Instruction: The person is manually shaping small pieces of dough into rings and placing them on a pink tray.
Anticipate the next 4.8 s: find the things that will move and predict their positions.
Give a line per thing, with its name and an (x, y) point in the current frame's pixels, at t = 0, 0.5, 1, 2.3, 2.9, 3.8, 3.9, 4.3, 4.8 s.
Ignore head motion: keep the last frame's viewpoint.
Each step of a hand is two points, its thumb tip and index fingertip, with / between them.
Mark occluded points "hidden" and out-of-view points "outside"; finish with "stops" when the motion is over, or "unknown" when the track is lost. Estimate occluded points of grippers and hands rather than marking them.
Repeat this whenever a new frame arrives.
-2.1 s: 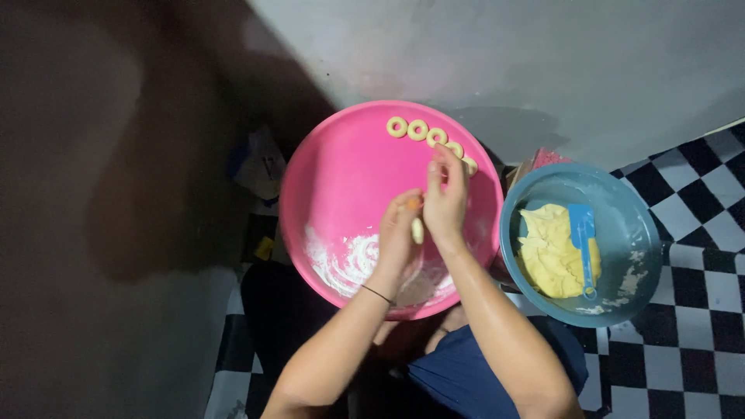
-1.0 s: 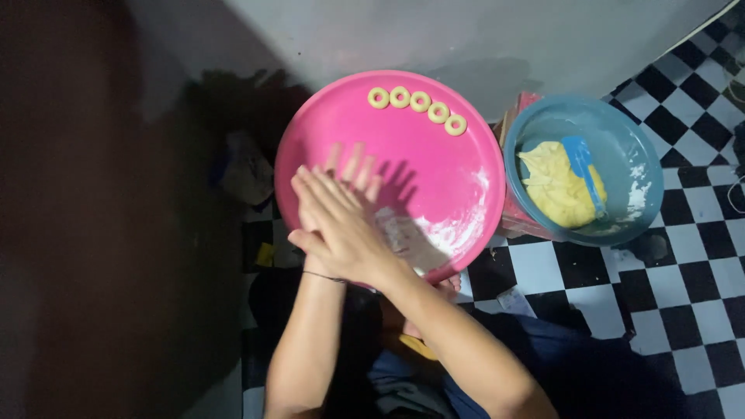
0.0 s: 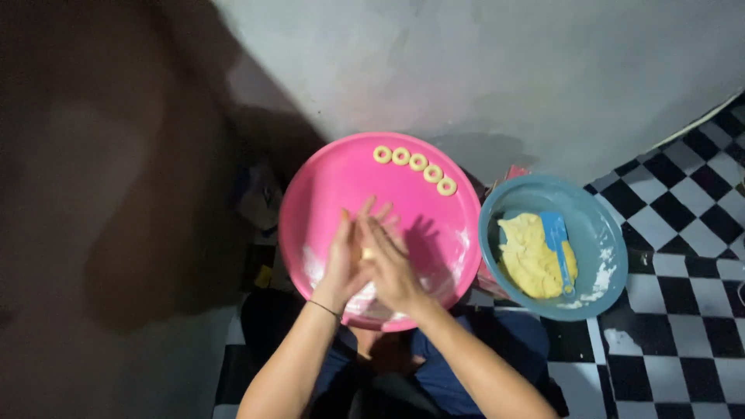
small piece of pale yellow dough: (368, 253) (370, 216) hidden (381, 216) (373, 220) (372, 227) (368, 226) (359, 219) (360, 211)
left hand: (338, 209)/(371, 195) (385, 207)/(390, 217) (416, 224)/(412, 194) (345, 238)/(345, 211) (342, 242)/(341, 215) (363, 241)/(361, 219) (356, 250)/(359, 222) (332, 228)/(330, 207) (330, 228)/(330, 210)
right hand: (362, 256)/(361, 222) (423, 258)/(426, 234) (423, 313)/(421, 288) (386, 214)/(391, 208) (382, 227)/(376, 221) (371, 246)/(378, 224) (367, 245)/(372, 221) (355, 222)/(359, 200) (335, 222)/(344, 195)

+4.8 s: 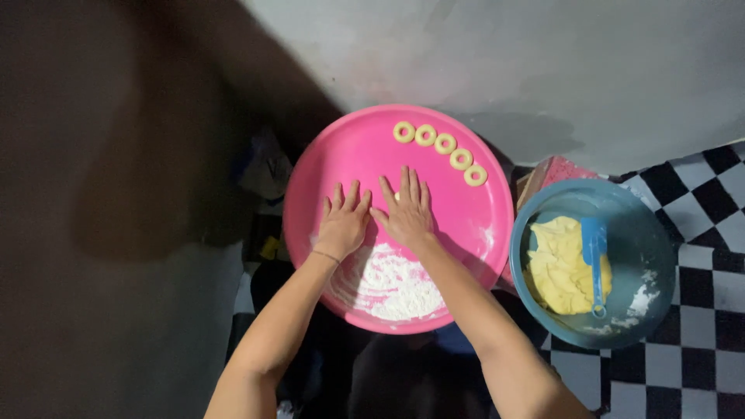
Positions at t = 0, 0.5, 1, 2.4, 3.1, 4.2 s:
right hand: (372, 208)/(382, 178) (405, 205)/(394, 194) (422, 207)/(418, 187) (406, 192)/(407, 173) (389, 194)/(400, 169) (435, 173)/(425, 163)

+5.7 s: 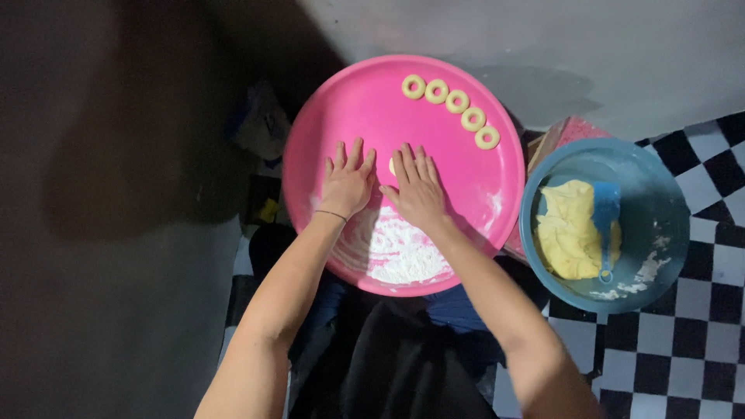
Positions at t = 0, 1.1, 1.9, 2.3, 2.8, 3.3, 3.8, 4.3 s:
small piece of pale yellow dough: (397, 166) (415, 197) (408, 161) (416, 160) (416, 159) (426, 158) (408, 161) (420, 158)
right hand: (382, 186)/(395, 152) (410, 213)/(399, 200) (401, 174)/(401, 150) (434, 168)/(431, 149) (416, 174)/(431, 148) (381, 175)/(391, 148) (403, 165)/(411, 141) (410, 169)/(423, 144)

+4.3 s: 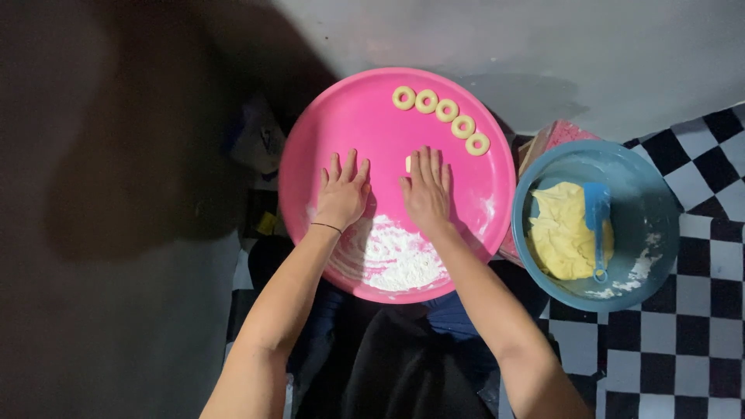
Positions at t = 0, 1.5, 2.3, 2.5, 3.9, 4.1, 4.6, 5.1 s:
small piece of pale yellow dough: (412, 164) (410, 182) hidden hidden hidden hidden hidden (416, 191)
right hand: (402, 176)/(414, 151) (412, 190)/(406, 168) (387, 175)/(400, 150) (384, 156)/(399, 131) (381, 149)/(398, 126) (380, 171)/(394, 145) (380, 154)/(393, 131) (390, 195)/(408, 165)

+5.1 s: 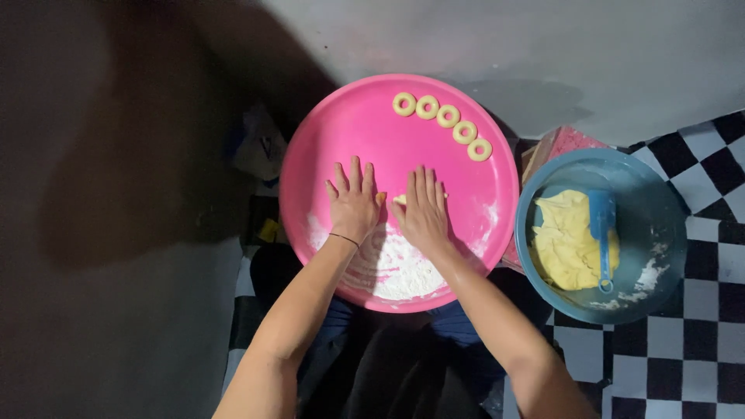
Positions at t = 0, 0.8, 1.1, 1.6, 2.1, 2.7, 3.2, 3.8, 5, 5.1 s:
small piece of pale yellow dough: (419, 198) (417, 182) (417, 187) (418, 180) (421, 176) (419, 178) stops
right hand: (392, 202)/(411, 172) (386, 178)/(396, 152) (388, 189)/(392, 163) (380, 161)/(393, 138) (384, 193)/(378, 185) (386, 199)/(392, 173) (386, 213)/(391, 182) (384, 206)/(391, 177) (416, 189)/(427, 162) (418, 193)/(427, 167)

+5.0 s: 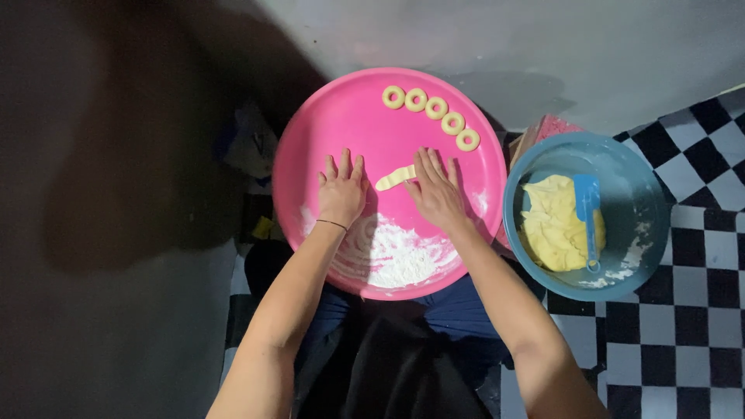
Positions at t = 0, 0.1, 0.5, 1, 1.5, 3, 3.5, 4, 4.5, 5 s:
small piece of pale yellow dough: (406, 172) (406, 172) (407, 172) (407, 172) (406, 173) (396, 179) (384, 182) (392, 181) (415, 168) (413, 168)
right hand: (407, 181)/(417, 155) (409, 184)/(417, 159) (417, 183)/(426, 155) (424, 182)/(443, 164) (411, 190)/(427, 161) (388, 188)/(402, 158) (374, 197)/(385, 168) (390, 188)/(387, 171) (423, 160)/(425, 139) (411, 181)/(413, 160)

